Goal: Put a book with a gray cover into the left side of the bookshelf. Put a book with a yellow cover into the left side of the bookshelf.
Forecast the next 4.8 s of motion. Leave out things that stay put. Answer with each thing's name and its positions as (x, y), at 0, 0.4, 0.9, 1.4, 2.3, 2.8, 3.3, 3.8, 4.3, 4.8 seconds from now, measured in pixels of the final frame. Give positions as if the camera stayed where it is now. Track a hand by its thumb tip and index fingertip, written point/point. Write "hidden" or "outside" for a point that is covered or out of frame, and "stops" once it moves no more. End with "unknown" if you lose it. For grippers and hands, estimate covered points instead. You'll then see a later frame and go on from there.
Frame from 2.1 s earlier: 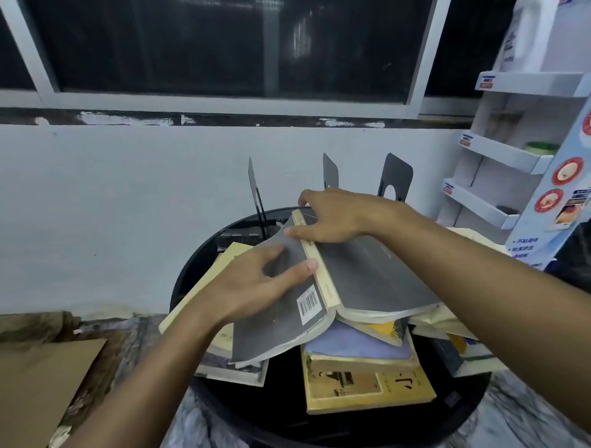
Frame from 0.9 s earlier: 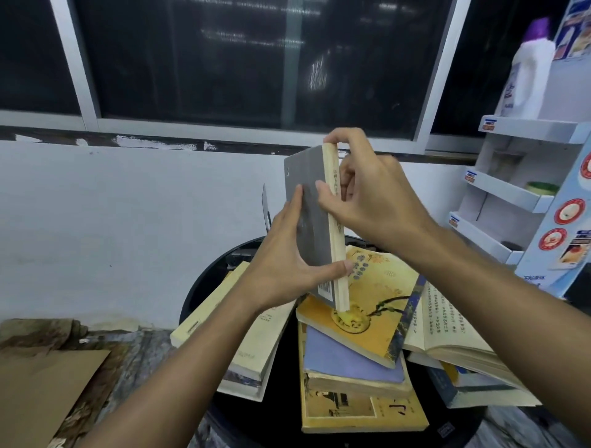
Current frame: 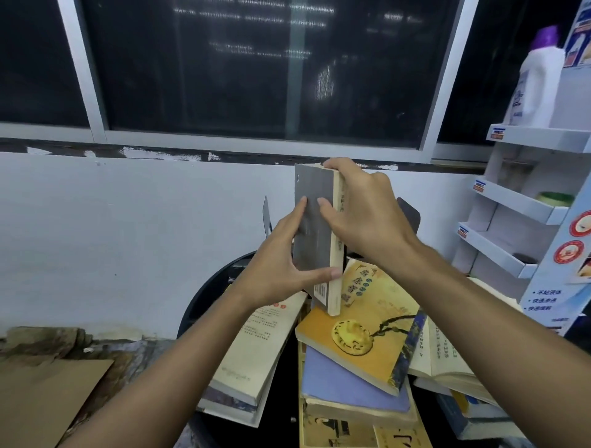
gray paperback book: (319, 238) (304, 222) (291, 230) (277, 235) (278, 236) (279, 233) (290, 233) stops
left hand: (345, 272)/(305, 194) (291, 246)/(268, 192) (289, 252)/(272, 205) (290, 258)/(277, 205) (281, 248)/(275, 205) (282, 248)/(279, 217) (303, 260)/(289, 220) (353, 306)/(331, 276) (348, 315)/(335, 309) (348, 308)/(343, 297)
right hand: (319, 194)/(324, 158) (311, 184)/(313, 157) (295, 206)/(295, 184) (280, 215)/(281, 191) (272, 238)/(263, 199) (276, 242)/(281, 193) (342, 254)/(347, 233) (410, 302)/(438, 314) (395, 297)/(423, 310) (398, 296)/(406, 292)

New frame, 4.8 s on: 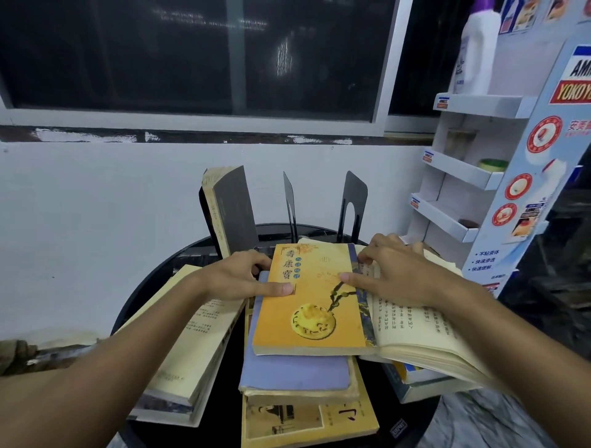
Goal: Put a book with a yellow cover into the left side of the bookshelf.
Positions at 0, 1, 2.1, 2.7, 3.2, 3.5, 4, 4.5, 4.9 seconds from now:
gray paperback book: (231, 214) (231, 214) (229, 219) (217, 218) (212, 217) (213, 219) (209, 220) (208, 220) (251, 221)
yellow book with blue spine: (314, 297) (310, 226) (268, 197) (238, 206) (231, 214) (231, 217) (223, 220) (222, 220) (248, 218)
left hand: (291, 289)/(287, 279) (283, 231)/(268, 178) (224, 213)/(221, 172) (217, 217)/(216, 190) (220, 217)/(216, 179) (221, 216)/(217, 178) (221, 216)/(218, 179) (223, 217)/(216, 179) (264, 199)/(260, 173)
right hand: (340, 272)/(352, 266) (343, 204)/(363, 186) (272, 156)/(297, 147) (247, 183)/(259, 177) (234, 203)/(246, 199) (230, 203)/(239, 203) (227, 213)/(224, 204) (228, 213)/(229, 204) (277, 225)/(280, 209)

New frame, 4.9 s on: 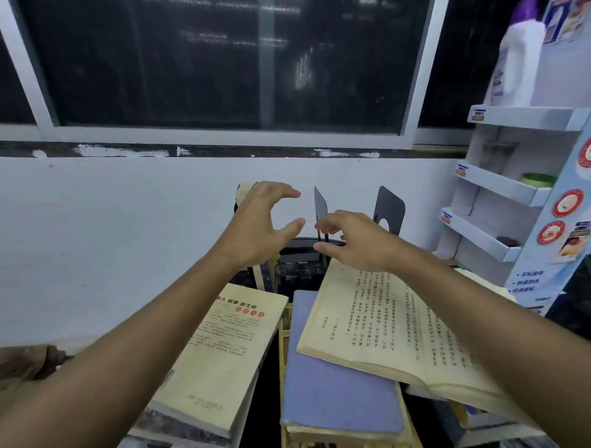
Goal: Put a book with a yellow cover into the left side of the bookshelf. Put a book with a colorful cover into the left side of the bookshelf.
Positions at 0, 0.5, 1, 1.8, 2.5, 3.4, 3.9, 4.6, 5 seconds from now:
book with colorful sunset cover: (411, 328) (412, 328) (411, 328) (481, 324) (469, 341) (480, 312) (469, 255) (451, 254) (386, 225)
left hand: (303, 217)/(298, 190) (376, 302)/(357, 272) (358, 302)/(341, 296) (479, 268)/(480, 266) (447, 321)/(420, 291) (460, 302)/(465, 272) (438, 259)/(439, 190) (411, 249)/(418, 189) (322, 231)/(315, 178)
right hand: (314, 243)/(316, 227) (437, 310)/(427, 288) (482, 331)/(465, 303) (575, 261)/(543, 298) (536, 324)/(529, 346) (554, 291)/(542, 276) (552, 265)/(555, 239) (532, 244)/(546, 222) (417, 203)/(441, 186)

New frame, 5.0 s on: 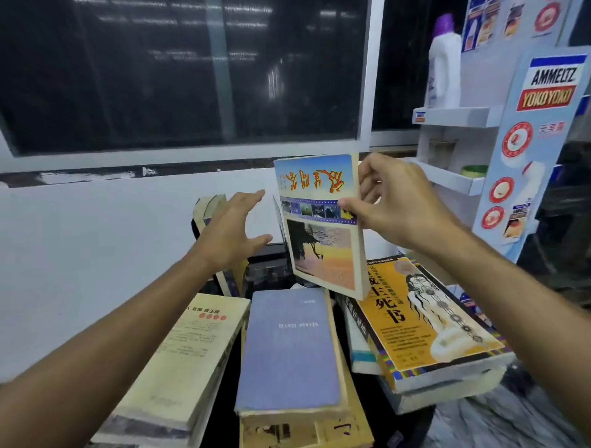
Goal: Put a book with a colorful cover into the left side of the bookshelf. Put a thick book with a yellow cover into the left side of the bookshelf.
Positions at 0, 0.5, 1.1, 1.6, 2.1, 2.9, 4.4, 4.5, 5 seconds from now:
gray paperback book: (205, 231) (205, 231) (204, 251) (205, 251) (205, 250) (207, 250) (212, 246) stops
book with colorful sunset cover: (322, 224) (257, 220) (234, 232) (233, 244) (229, 245) (230, 245) (241, 240) stops
thick yellow book: (423, 319) (423, 319) (423, 319) (423, 319) (423, 319) (423, 319) (411, 318) stops
left hand: (271, 235)/(261, 188) (220, 241)/(210, 203) (222, 239)/(214, 219) (220, 239)/(210, 203) (220, 238)/(212, 209) (220, 239)/(213, 211) (365, 289)/(335, 299) (367, 289)/(342, 300) (364, 280)/(355, 293)
right hand: (338, 202)/(355, 186) (271, 194)/(284, 183) (246, 218)/(252, 215) (229, 233)/(243, 229) (229, 252)/(231, 232) (229, 256)/(235, 234) (418, 284)/(432, 290) (418, 284)/(432, 291) (428, 290)/(439, 291)

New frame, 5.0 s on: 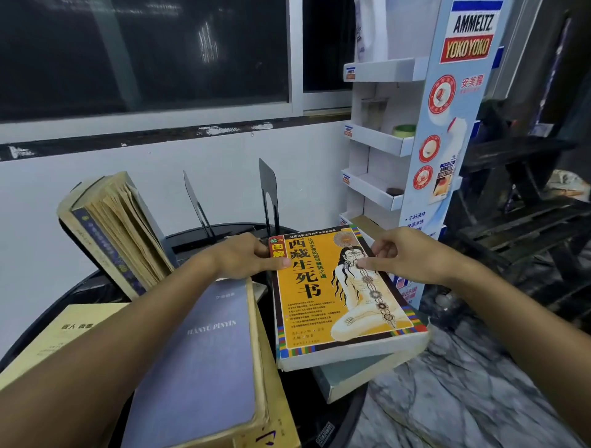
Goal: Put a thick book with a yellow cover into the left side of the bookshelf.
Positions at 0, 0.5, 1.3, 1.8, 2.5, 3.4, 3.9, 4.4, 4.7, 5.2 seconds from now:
book with colorful sunset cover: (132, 231) (132, 231) (132, 231) (132, 231) (132, 231) (132, 231) (132, 231) (132, 231) (127, 248) (110, 246)
thick yellow book: (340, 292) (339, 291) (341, 281) (324, 205) (309, 215) (339, 223) (301, 213) (155, 204) (120, 205) (126, 201)
left hand: (291, 261)/(284, 275) (295, 263)/(285, 269) (286, 253)/(283, 243) (270, 188)/(256, 135) (276, 221)/(279, 186) (361, 270)/(328, 179) (278, 246)/(251, 172) (145, 218)/(130, 173) (137, 221)/(128, 176) (115, 220)/(112, 195)
right hand: (358, 263)/(371, 261) (345, 248)/(344, 249) (353, 238)/(351, 229) (359, 177)/(374, 132) (324, 190)/(347, 157) (330, 176)/(348, 166) (311, 141)/(322, 132) (159, 115)/(178, 106) (116, 122)/(141, 118) (116, 127)/(139, 124)

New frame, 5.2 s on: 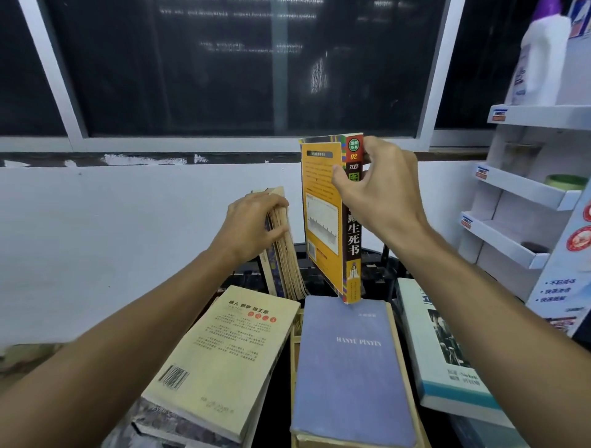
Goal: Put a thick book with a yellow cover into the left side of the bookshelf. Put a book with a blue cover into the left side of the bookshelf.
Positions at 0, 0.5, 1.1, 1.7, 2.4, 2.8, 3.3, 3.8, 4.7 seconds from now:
thick yellow book: (332, 217) (306, 215) (298, 233) (293, 236) (285, 240) (289, 239) (312, 251) stops
blue Hanyu Pinyin book: (352, 368) (352, 368) (352, 368) (352, 368) (352, 368) (352, 368) (352, 368) (350, 365) (351, 305)
left hand: (287, 226)/(287, 206) (280, 227)/(281, 201) (279, 229)/(276, 200) (281, 229)/(280, 200) (276, 226)/(274, 199) (277, 226)/(275, 200) (300, 267)/(296, 243) (329, 344)/(314, 345) (318, 297)/(309, 252)
right hand: (334, 158)/(347, 157) (309, 175)/(317, 175) (302, 206)/(308, 203) (296, 215)/(299, 204) (292, 239)/(291, 215) (297, 242)/(301, 221) (362, 297)/(372, 290) (364, 346)/(389, 349) (372, 297)/(390, 256)

